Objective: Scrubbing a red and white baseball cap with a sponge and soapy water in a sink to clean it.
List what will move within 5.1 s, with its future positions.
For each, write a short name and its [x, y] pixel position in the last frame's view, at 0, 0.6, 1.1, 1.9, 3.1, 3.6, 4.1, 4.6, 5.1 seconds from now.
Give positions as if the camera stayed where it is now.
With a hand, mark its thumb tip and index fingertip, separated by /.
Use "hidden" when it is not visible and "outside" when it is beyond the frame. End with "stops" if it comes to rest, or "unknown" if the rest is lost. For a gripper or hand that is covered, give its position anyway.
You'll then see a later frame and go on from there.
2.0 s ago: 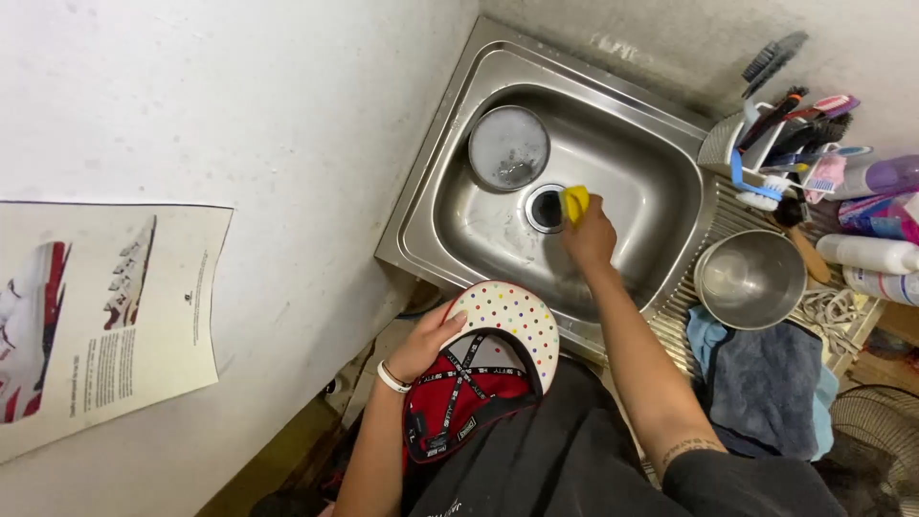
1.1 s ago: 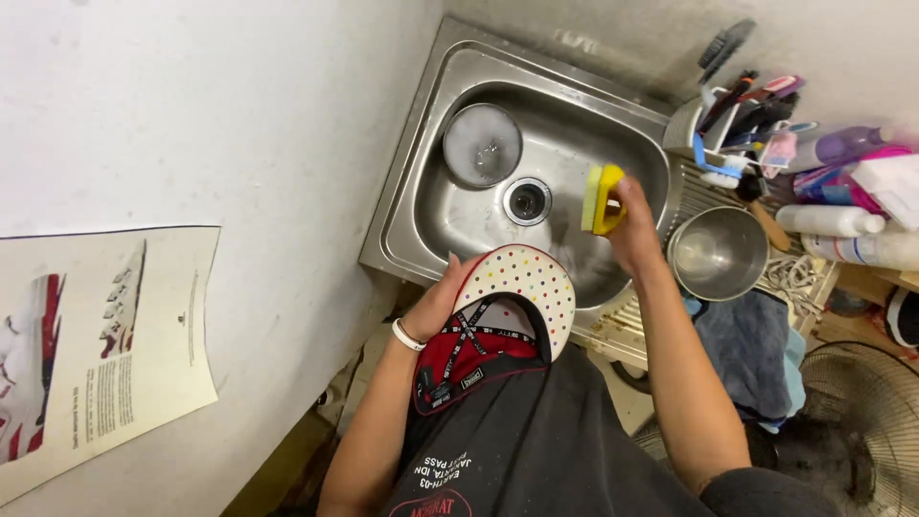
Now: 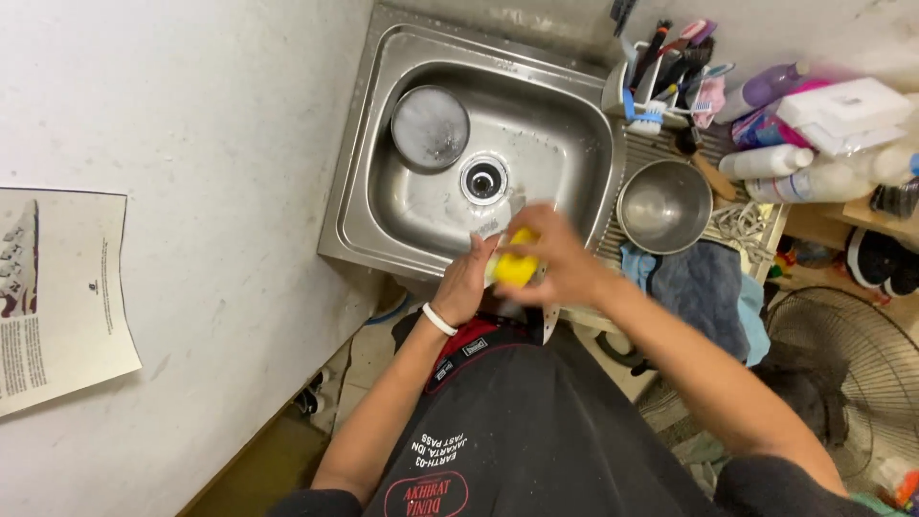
red and white baseball cap: [484, 323] [488, 307] [475, 307] [470, 312] [478, 298] [483, 299] [478, 301] [477, 306] [473, 315]
yellow scrub brush: [517, 261] [509, 238] [488, 238] [478, 274] [483, 230] [488, 219] [481, 237] [467, 247] [466, 271]
left hand: [472, 231]/[513, 227] [446, 224]/[494, 219] [420, 221]/[482, 217] [423, 223]/[480, 215] [399, 242]/[458, 222] [412, 231]/[481, 212] [403, 234]/[468, 215] [391, 237]/[462, 215] [396, 243]/[459, 223]
right hand: [505, 276]/[506, 242] [493, 263]/[495, 234] [472, 267]/[473, 237] [465, 315]/[462, 283] [468, 261]/[472, 231] [472, 250]/[476, 220] [464, 271]/[465, 237] [449, 282]/[460, 251] [449, 308]/[452, 274]

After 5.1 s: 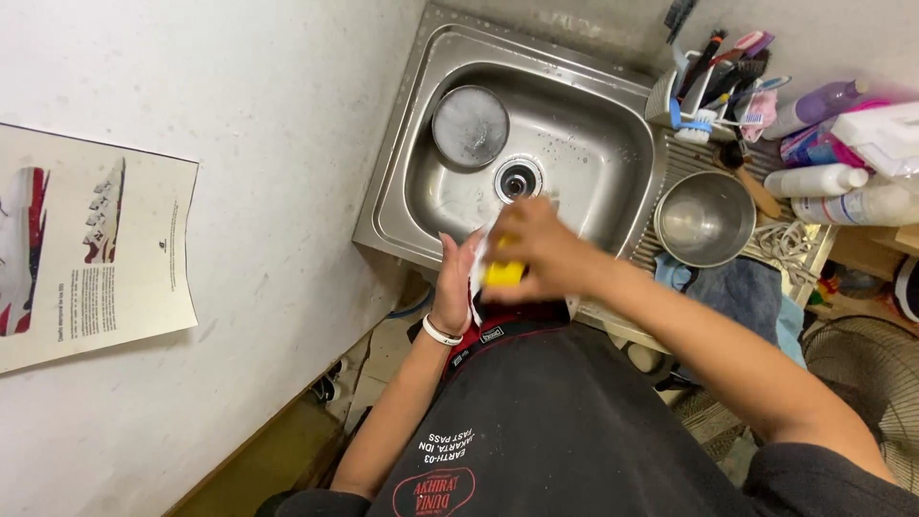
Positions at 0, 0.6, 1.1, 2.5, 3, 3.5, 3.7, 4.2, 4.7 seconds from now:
red and white baseball cap: [505, 310] [505, 301] [506, 294] [459, 261] [531, 226] [585, 292] [632, 268] [578, 277] [527, 287]
yellow scrub brush: [503, 266] [506, 243] [511, 216] [512, 97] [560, 192] [640, 251] [666, 223] [590, 260] [549, 249]
left hand: [436, 233]/[497, 219] [427, 245]/[485, 226] [420, 245]/[479, 220] [408, 235]/[412, 209] [518, 252]/[519, 184] [563, 304]/[566, 226] [625, 282]/[605, 174] [551, 309]/[575, 204] [517, 294]/[532, 198]
right hand: [483, 301]/[488, 268] [489, 270]/[498, 246] [485, 240]/[496, 216] [500, 98]/[514, 77] [526, 208]/[554, 173] [610, 274]/[630, 233] [631, 241]/[661, 200] [540, 312]/[546, 289] [519, 314]/[521, 276]

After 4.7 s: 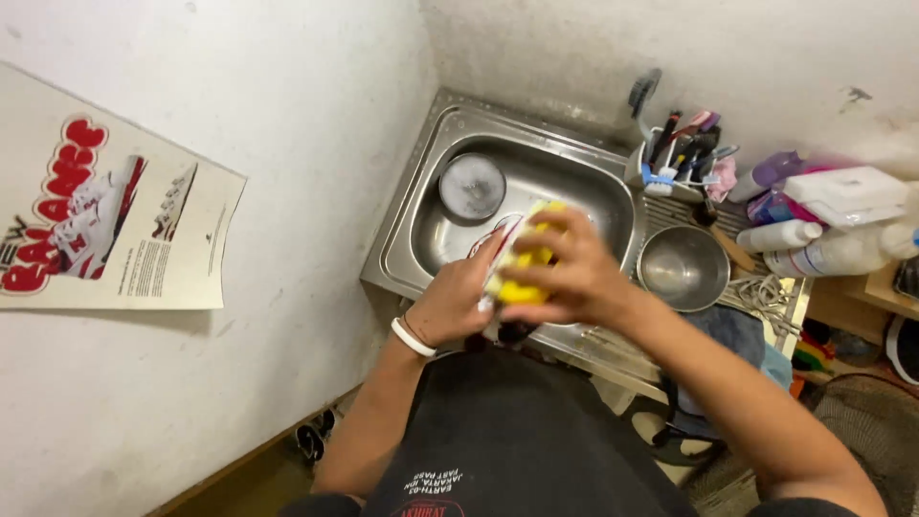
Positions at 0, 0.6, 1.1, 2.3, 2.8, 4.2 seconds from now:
red and white baseball cap: [510, 294] [500, 266] [504, 268] [516, 271] [517, 269] [501, 231]
yellow scrub brush: [527, 258] [506, 202] [495, 218] [510, 233] [507, 228] [534, 178]
left hand: [502, 302]/[514, 218] [483, 276]/[476, 200] [483, 274]/[468, 201] [506, 289]/[492, 196] [512, 282]/[493, 186] [484, 245]/[460, 204]
right hand: [502, 316]/[503, 280] [482, 235]/[485, 200] [472, 260]/[481, 223] [488, 272]/[501, 235] [483, 290]/[492, 250] [506, 189]/[517, 163]

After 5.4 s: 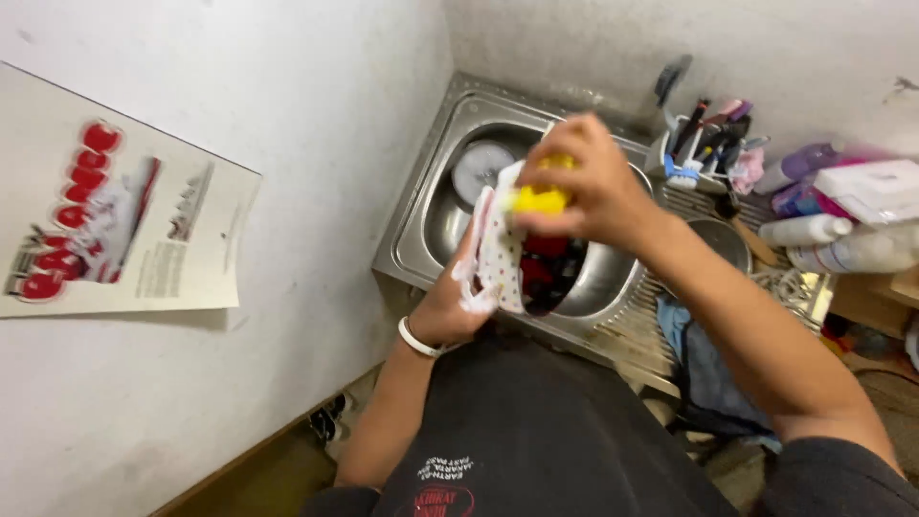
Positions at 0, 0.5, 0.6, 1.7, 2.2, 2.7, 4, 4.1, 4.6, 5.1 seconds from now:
red and white baseball cap: [528, 247] [497, 246] [496, 256] [559, 231] [557, 239] [535, 245] [522, 230] [531, 219] [501, 220] [508, 230]
yellow scrub brush: [541, 190] [576, 120] [544, 133] [527, 230] [574, 202] [575, 196] [538, 197] [507, 236] [489, 247] [491, 247]
left hand: [498, 283]/[479, 190] [460, 239]/[444, 211] [431, 243]/[426, 224] [536, 261]/[525, 218] [535, 264]/[528, 212] [522, 265]/[511, 211] [506, 268]/[481, 208] [502, 270]/[478, 208] [485, 270]/[469, 208] [499, 285]/[484, 210]
right hand: [513, 216]/[527, 187] [568, 110]/[577, 91] [541, 151]/[551, 118] [532, 248]/[527, 219] [553, 215]/[577, 197] [561, 213]/[576, 181] [518, 221]/[515, 194] [509, 243]/[482, 239] [501, 254]/[471, 259] [496, 270]/[463, 268]

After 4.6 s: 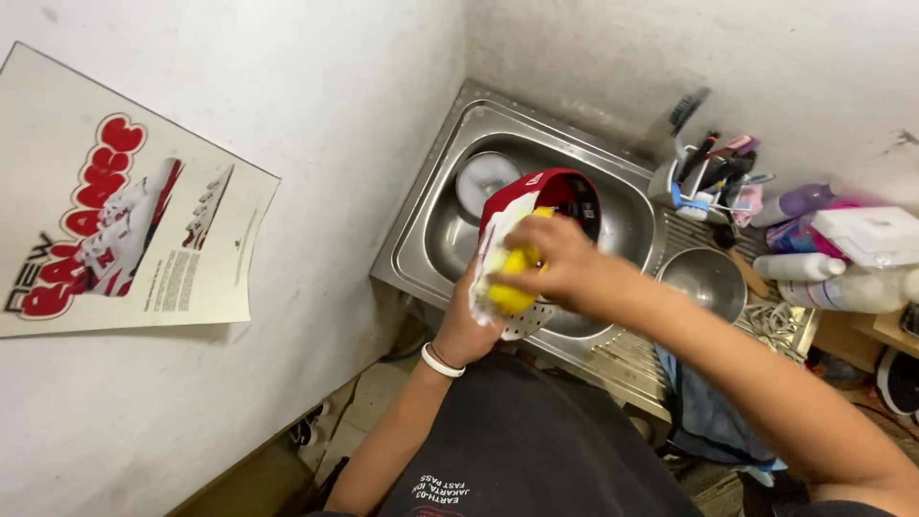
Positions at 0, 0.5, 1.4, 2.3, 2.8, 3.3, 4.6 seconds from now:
red and white baseball cap: [531, 244] [539, 256] [545, 280] [539, 273] [546, 281] [543, 267] [545, 256]
yellow scrub brush: [514, 270] [518, 271] [541, 246] [547, 243] [546, 243] [589, 232] [580, 234]
left hand: [511, 294]/[499, 230] [525, 311]/[515, 234] [489, 269]/[502, 239] [505, 235]/[526, 218] [502, 251]/[519, 227] [538, 313]/[541, 232] [518, 307]/[511, 249]
right hand: [524, 278]/[496, 281] [519, 293]/[490, 291] [552, 268]/[523, 273] [553, 262]/[523, 281] [553, 258]/[527, 260] [558, 273]/[567, 228] [546, 263]/[570, 226]

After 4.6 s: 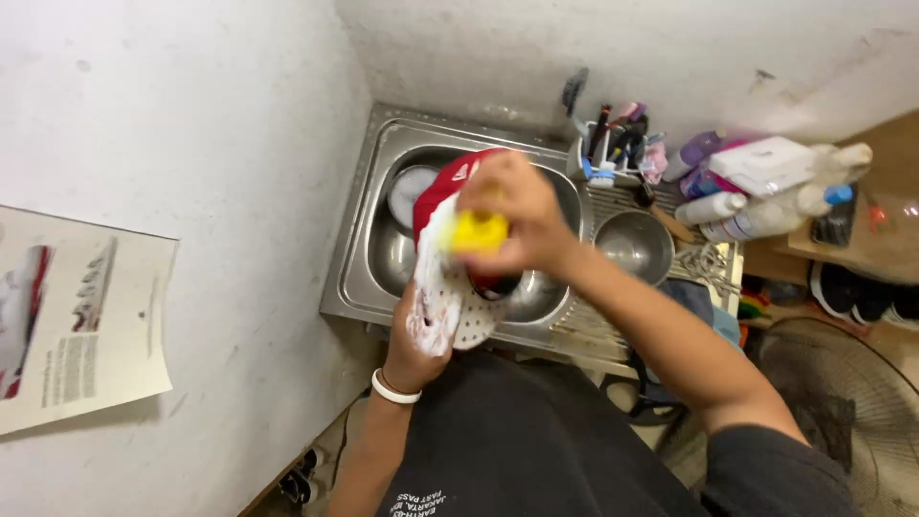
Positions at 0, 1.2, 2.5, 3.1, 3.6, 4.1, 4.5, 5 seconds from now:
red and white baseball cap: [462, 251] [469, 221] [473, 219] [463, 264] [482, 270] [471, 257] [460, 203] [451, 211]
yellow scrub brush: [475, 223] [443, 287] [444, 298] [482, 206] [476, 214] [469, 219] [570, 255] [540, 261]
left hand: [450, 306]/[428, 252] [460, 266]/[438, 209] [416, 254]/[431, 225] [453, 294]/[436, 237] [467, 313]/[443, 249] [454, 297]/[420, 244] [388, 258]/[357, 230] [458, 293]/[440, 260]
right hand: [451, 257]/[465, 217] [420, 340]/[423, 292] [431, 361]/[438, 317] [457, 233]/[488, 199] [449, 250]/[462, 211] [443, 241]/[460, 202] [596, 241]/[563, 228] [531, 283]/[525, 244]

